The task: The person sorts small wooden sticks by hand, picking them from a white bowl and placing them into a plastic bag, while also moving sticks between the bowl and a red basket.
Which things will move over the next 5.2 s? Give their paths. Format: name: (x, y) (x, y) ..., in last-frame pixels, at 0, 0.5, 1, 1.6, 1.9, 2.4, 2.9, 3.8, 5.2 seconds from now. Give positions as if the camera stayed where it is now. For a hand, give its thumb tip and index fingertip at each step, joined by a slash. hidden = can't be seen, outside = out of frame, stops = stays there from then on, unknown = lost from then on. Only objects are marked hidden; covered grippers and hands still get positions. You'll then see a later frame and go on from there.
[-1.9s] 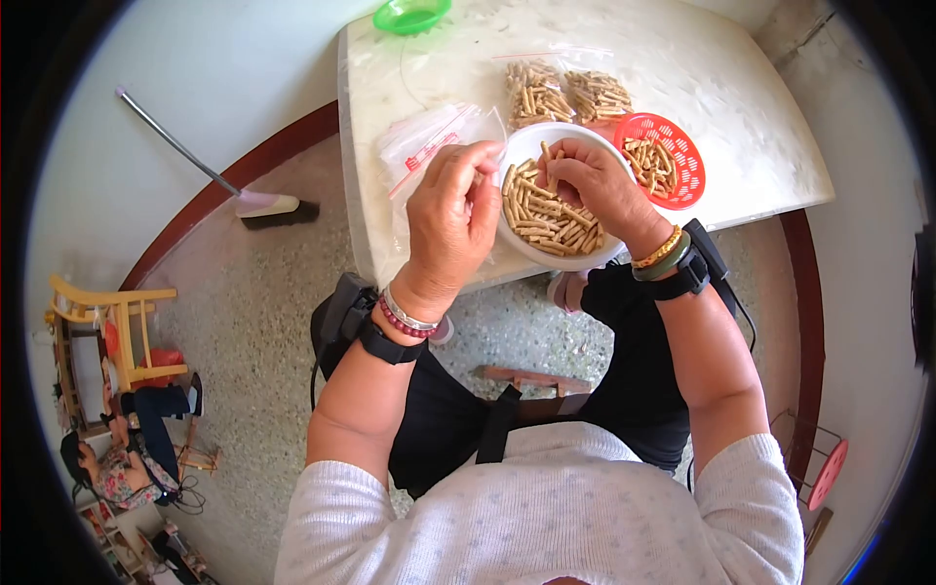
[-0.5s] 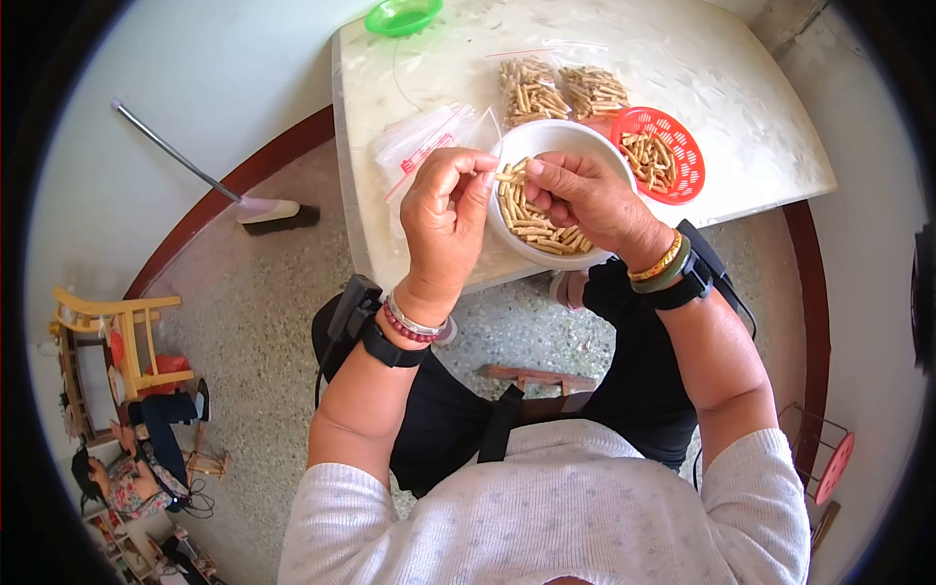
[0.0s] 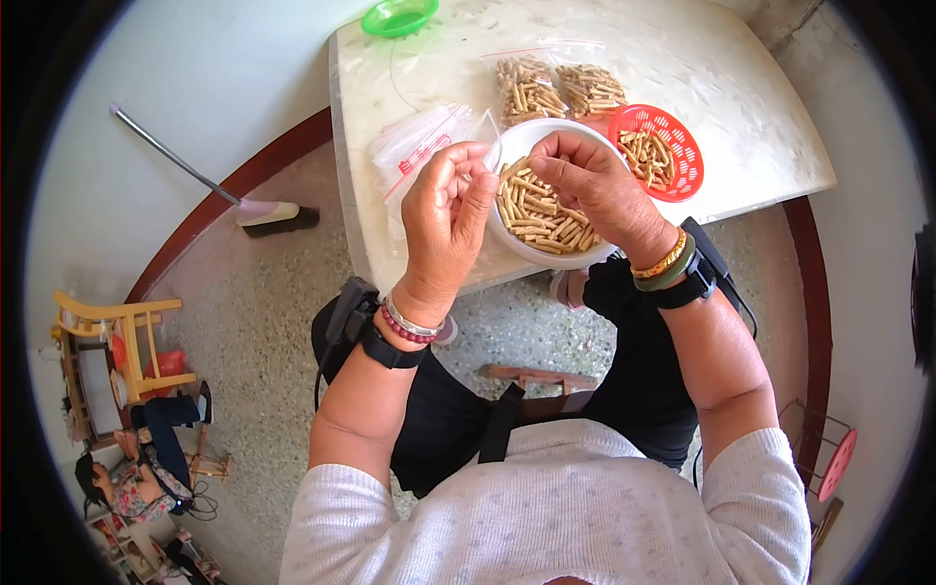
partly filled clear zip bag: (486, 133) (486, 133) (486, 133) (486, 133) (486, 133) (486, 133) (486, 133) (442, 202) (468, 153)
small wooden stick: (519, 164) (517, 168) (507, 164) (506, 163) (505, 169) (517, 166) (515, 159) (452, 179) hidden
left hand: (490, 172)/(488, 163) (485, 168)/(493, 179) (486, 171)/(484, 164) (485, 173)/(483, 160) (486, 179)/(486, 164) (501, 185)/(486, 151) (465, 165)/(452, 145) (419, 150)/(415, 128) (518, 172)/(542, 198)
right hand: (533, 158)/(531, 169) (535, 169)/(524, 167) (540, 159)/(530, 172) (549, 152)/(531, 170) (540, 159)/(526, 179) (540, 159)/(529, 173) (536, 154)/(529, 165) (470, 176)/(457, 164) (553, 112)/(502, 109)

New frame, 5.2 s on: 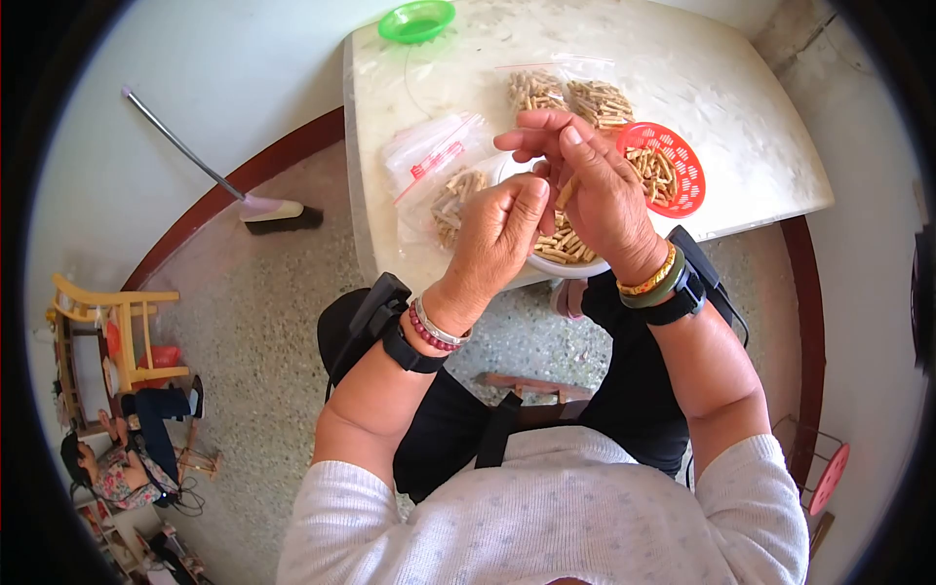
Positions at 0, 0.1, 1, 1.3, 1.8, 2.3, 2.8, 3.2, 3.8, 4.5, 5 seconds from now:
partly filled clear zip bag: (453, 199) (453, 199) (453, 199) (453, 199) (453, 199) (453, 199) (453, 199) (453, 199) (453, 199) (453, 199) (489, 184)
small wooden stick: (565, 193) (561, 194) (533, 177) (527, 184) (532, 184) (515, 175) (521, 179) (530, 177) (533, 187) (534, 178) (503, 181)
left hand: (538, 180)/(556, 207) (538, 181)/(556, 213) (520, 190)/(511, 193) (518, 195)/(504, 192) (517, 188)/(521, 193) (503, 182)/(495, 176) (508, 189)/(497, 180) (510, 185)/(504, 184) (505, 181)/(503, 196) (471, 161)/(456, 149) (487, 189)/(480, 168)
right hand: (573, 126)/(525, 120) (566, 131)/(518, 125) (560, 168)/(548, 158) (550, 180)/(542, 171) (556, 177)/(545, 170) (598, 142)/(582, 134) (551, 193)/(545, 182) (548, 190)/(542, 173) (543, 194)/(538, 180) (553, 178)/(555, 176) (523, 165)/(526, 169)

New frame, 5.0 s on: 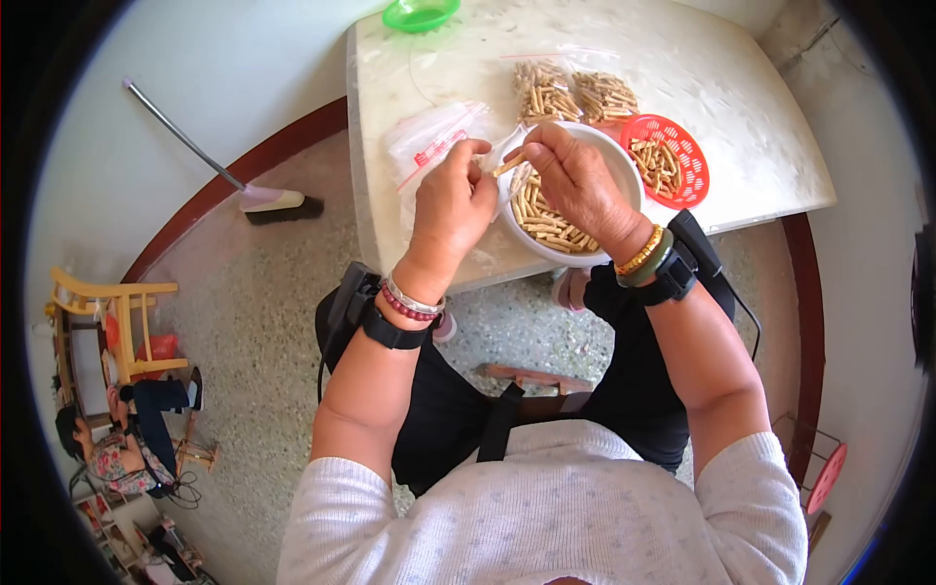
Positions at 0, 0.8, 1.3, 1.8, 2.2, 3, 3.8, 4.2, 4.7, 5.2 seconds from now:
partly filled clear zip bag: (494, 168) (463, 189) (464, 179) (471, 174) (464, 165) stops
left hand: (492, 174)/(485, 153) (438, 138)/(440, 119) (427, 132)/(429, 117) (456, 139)/(454, 128) (448, 130)/(446, 116) (572, 215)/(575, 192) (543, 182)/(545, 177) (544, 187)/(545, 178) (539, 180)/(544, 187) (531, 175)/(542, 205)
right hand: (529, 150)/(532, 154) (489, 140)/(479, 120) (511, 133)/(491, 110) (578, 135)/(569, 117) (599, 180)/(600, 177) (592, 189)/(594, 185) (586, 183)/(588, 167) (586, 186)/(586, 173) (577, 200)/(578, 170) (574, 204)/(577, 178)

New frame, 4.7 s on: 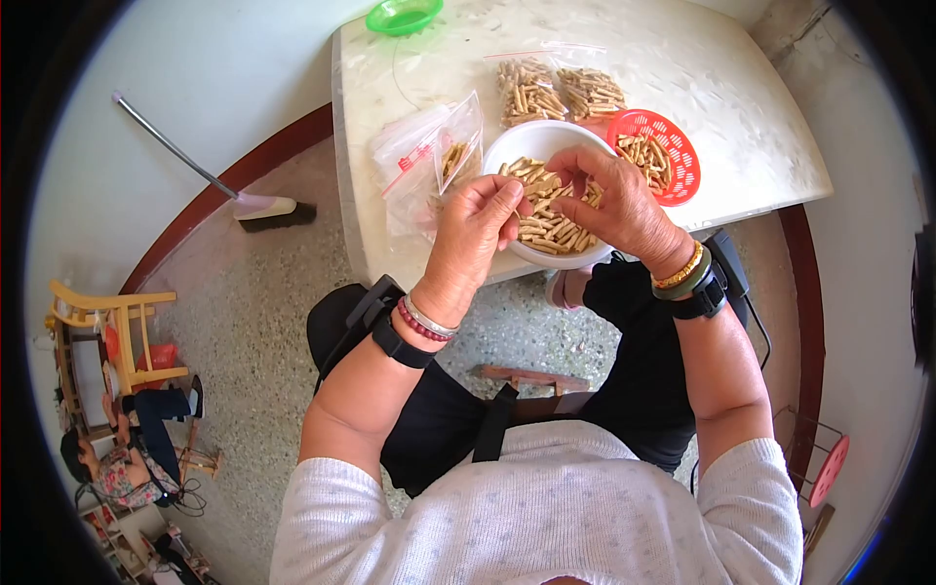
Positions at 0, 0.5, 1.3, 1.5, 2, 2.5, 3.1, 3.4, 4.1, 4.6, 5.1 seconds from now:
partly filled clear zip bag: (440, 167) (440, 167) (440, 167) (440, 167) (440, 167) (440, 167) (440, 167) (444, 162) (458, 156) (442, 173) (442, 173)
small wooden stick: (547, 195) (537, 194) (545, 187) (545, 184) (546, 184) (543, 187) (507, 111) (447, 143) hidden hidden hidden
left hand: (517, 184)/(524, 191) (509, 179)/(523, 208) (533, 196)/(537, 191) (530, 196)/(536, 194) (525, 193)/(535, 197) (531, 194)/(534, 193) (444, 182)/(445, 170) (434, 160)/(417, 141) (437, 152)/(432, 132) (468, 170)/(467, 140) (497, 192)/(502, 160)
right hand: (557, 202)/(558, 172) (554, 207)/(556, 180) (554, 183)/(562, 175) (557, 178)/(562, 170) (563, 184)/(556, 166) (555, 192)/(556, 178) (520, 119)/(520, 106) (460, 144)/(460, 133) (530, 130)/(524, 119) (558, 195)/(552, 192) (552, 174)/(551, 164)

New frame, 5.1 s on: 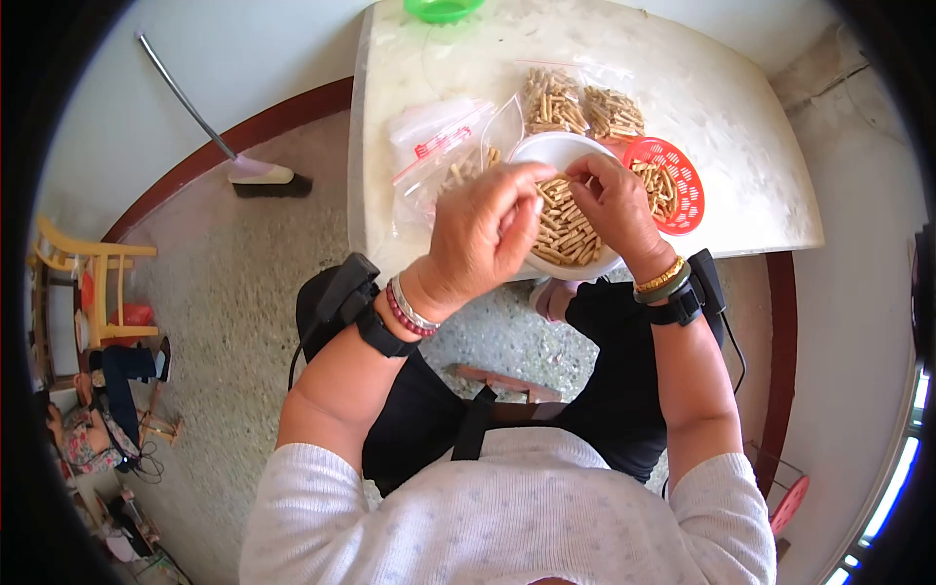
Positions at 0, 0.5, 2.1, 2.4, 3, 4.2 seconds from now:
small wooden stick: (570, 178) (577, 193) (615, 152) (724, 151) hidden hidden
left hand: (533, 196)/(546, 166) (550, 201)/(548, 169) (568, 236)/(574, 245) (564, 233)/(569, 241) (568, 237)/(570, 244) (568, 301)/(567, 294)
right hand: (574, 187)/(575, 177) (590, 196)/(594, 185) (614, 165)/(606, 172) (722, 159)/(715, 156) (693, 181)/(699, 176) (548, 194)/(552, 192)

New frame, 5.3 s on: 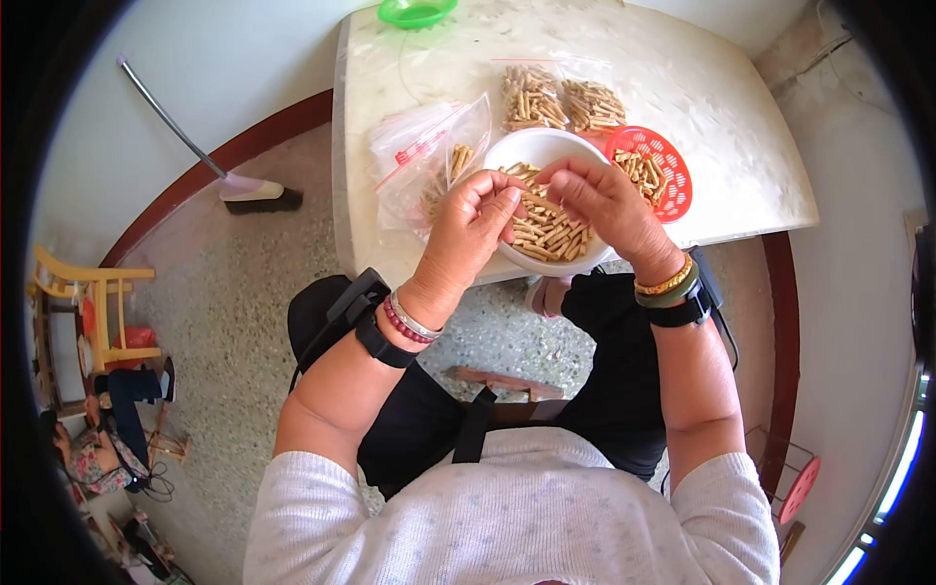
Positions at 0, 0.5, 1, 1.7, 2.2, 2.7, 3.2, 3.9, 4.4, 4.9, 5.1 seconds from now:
small wooden stick: (535, 197) (533, 202) (538, 192) (543, 189) (538, 189) (496, 124) hidden hidden hidden hidden hidden
left hand: (516, 187)/(526, 192) (510, 186)/(522, 202) (508, 183)/(523, 193) (521, 196)/(534, 213) (521, 197)/(534, 213) (526, 203)/(535, 222) (508, 201)/(522, 200) (509, 202)/(523, 198) (509, 200)/(523, 197) (512, 201)/(523, 198) (517, 204)/(528, 200)
right hand: (549, 187)/(539, 190) (552, 205)/(541, 188) (558, 180)/(548, 177) (567, 172)/(549, 170) (551, 183)/(540, 175) (507, 127)/(500, 116) (554, 122)/(544, 107) (563, 196)/(553, 172) (551, 208)/(552, 194) (564, 210)/(558, 204) (555, 201)/(555, 202)

